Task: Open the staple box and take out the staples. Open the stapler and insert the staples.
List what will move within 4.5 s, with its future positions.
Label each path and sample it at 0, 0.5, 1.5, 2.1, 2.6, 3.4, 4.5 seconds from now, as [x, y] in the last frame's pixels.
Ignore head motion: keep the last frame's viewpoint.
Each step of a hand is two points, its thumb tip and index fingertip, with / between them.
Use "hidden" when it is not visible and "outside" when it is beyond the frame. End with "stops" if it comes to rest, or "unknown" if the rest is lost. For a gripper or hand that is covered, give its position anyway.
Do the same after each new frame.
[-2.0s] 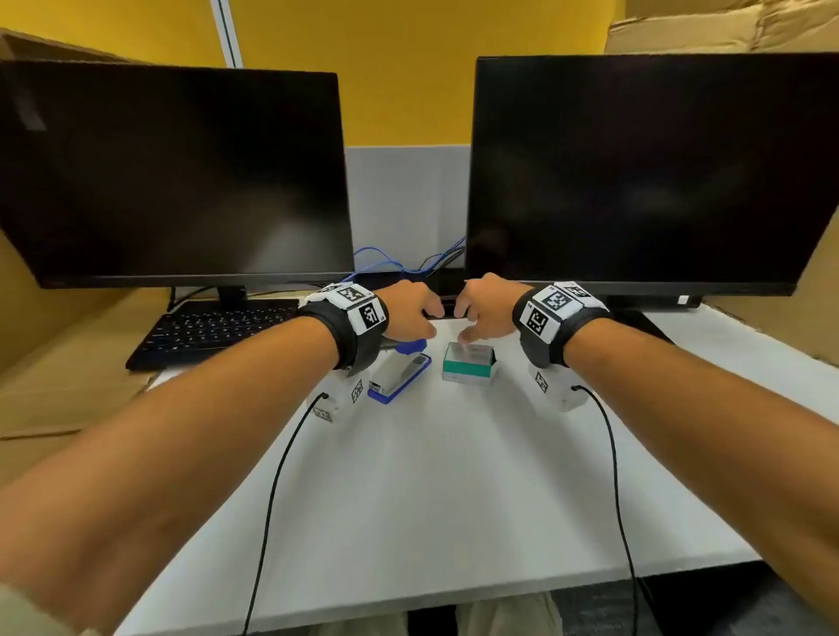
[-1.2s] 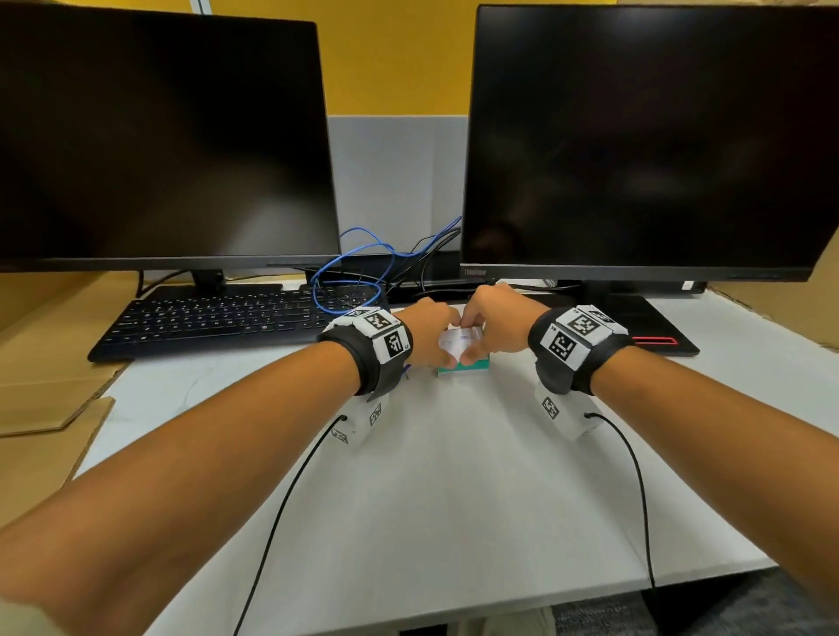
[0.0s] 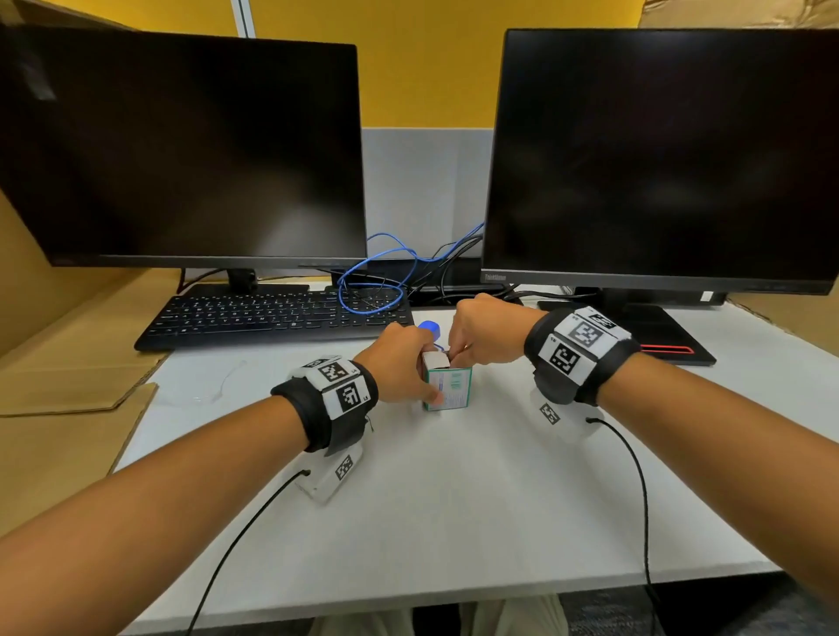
blue and white stapler: [427, 332] [427, 332] [427, 332] [427, 332] [427, 332] [414, 361] [402, 385]
small white and teal staple box: [447, 383] [446, 382] [448, 384] [450, 384] [447, 384] [470, 361] [482, 344]
silver strip of staples: hidden hidden [443, 334] [440, 322] [409, 326] hidden hidden
left hand: [445, 398]/[432, 365] [444, 398]/[430, 366] [463, 355]/[445, 329] [442, 332]/[439, 320] [393, 316]/[415, 323] [389, 336]/[420, 350] [405, 385]/[402, 363]
right hand: [452, 364]/[450, 363] [457, 358]/[463, 371] [448, 337]/[448, 338] [445, 329]/[443, 327] [468, 376]/[491, 358] [473, 354]/[478, 349] [462, 358]/[469, 304]

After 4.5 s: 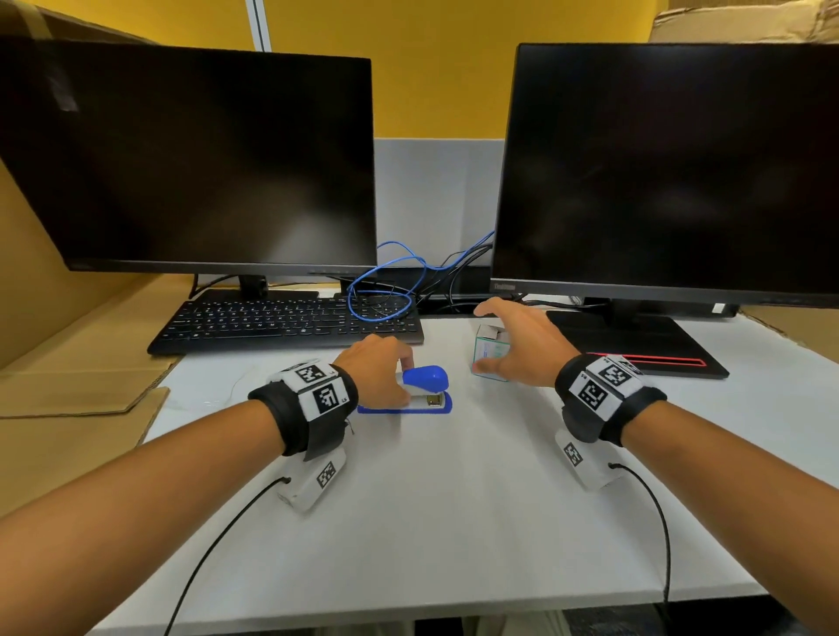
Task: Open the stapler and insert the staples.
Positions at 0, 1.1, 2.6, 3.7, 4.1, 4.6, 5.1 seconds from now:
blue and white stapler: [410, 392] [412, 398] [397, 402] [380, 406] [397, 408] stops
silver strip of staples: hidden hidden [306, 341] [307, 361] [389, 350] [410, 354] [412, 377]
left hand: [414, 393]/[410, 370] [441, 385]/[437, 373] [341, 338]/[343, 333] [302, 366]/[319, 355] [385, 349]/[400, 356] [411, 361]/[424, 349] [412, 385]/[409, 371]
right hand: [471, 367]/[478, 312] [433, 405]/[431, 362] [431, 402]/[438, 394] [435, 400]/[438, 392] [422, 367]/[430, 353] [412, 357]/[413, 349] [418, 378]/[414, 368]

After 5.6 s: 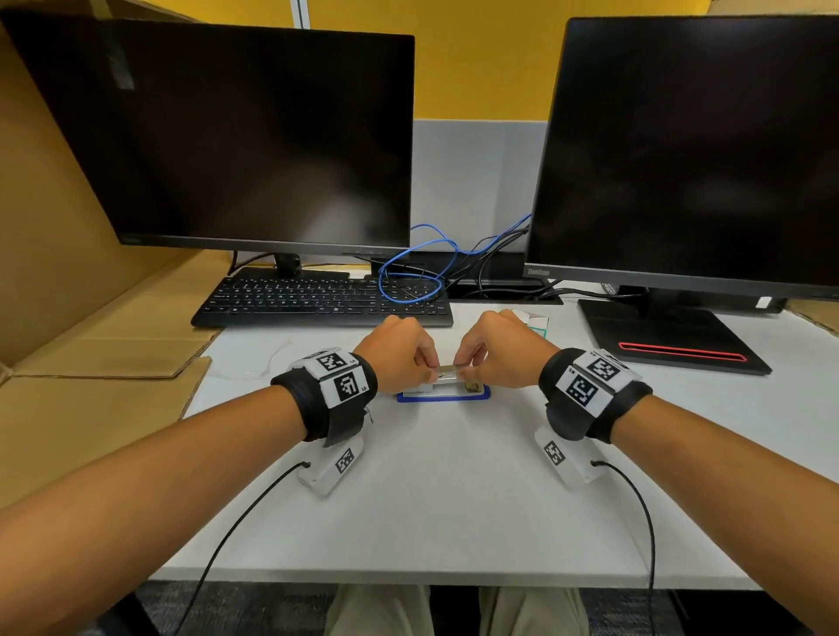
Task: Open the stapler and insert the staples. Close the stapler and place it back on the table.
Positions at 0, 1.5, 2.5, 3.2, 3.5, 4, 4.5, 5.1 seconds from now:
blue and white stapler: [433, 388] [431, 385] [432, 384] [440, 376] [447, 377] [448, 376] [442, 348] [439, 344]
left hand: [437, 375]/[436, 372] [394, 395]/[388, 382] [400, 365]/[397, 331] [445, 372]/[431, 335] [455, 383]/[450, 352] [450, 383]/[449, 352] [445, 355]/[445, 330] [440, 347]/[439, 324]
right hand: [457, 371]/[456, 369] [467, 376]/[459, 374] [468, 375]/[459, 375] [469, 377]/[459, 341] [478, 384]/[471, 360] [486, 374]/[478, 323] [537, 332]/[514, 318] [535, 331]/[514, 315]

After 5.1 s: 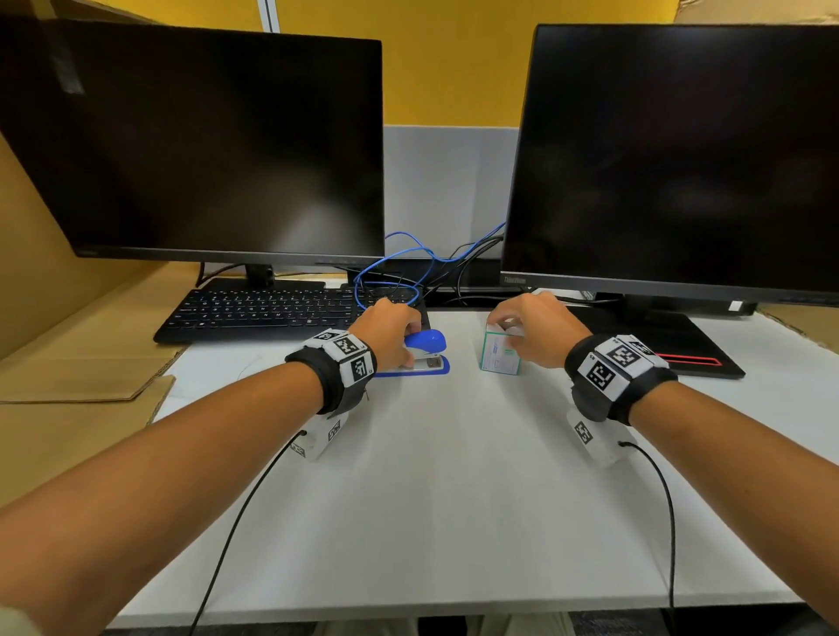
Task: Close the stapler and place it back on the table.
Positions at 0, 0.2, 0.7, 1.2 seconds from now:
right hand: [512, 341]/[490, 324] [504, 341]/[493, 321] [470, 341]/[500, 335] [472, 340]/[499, 331]

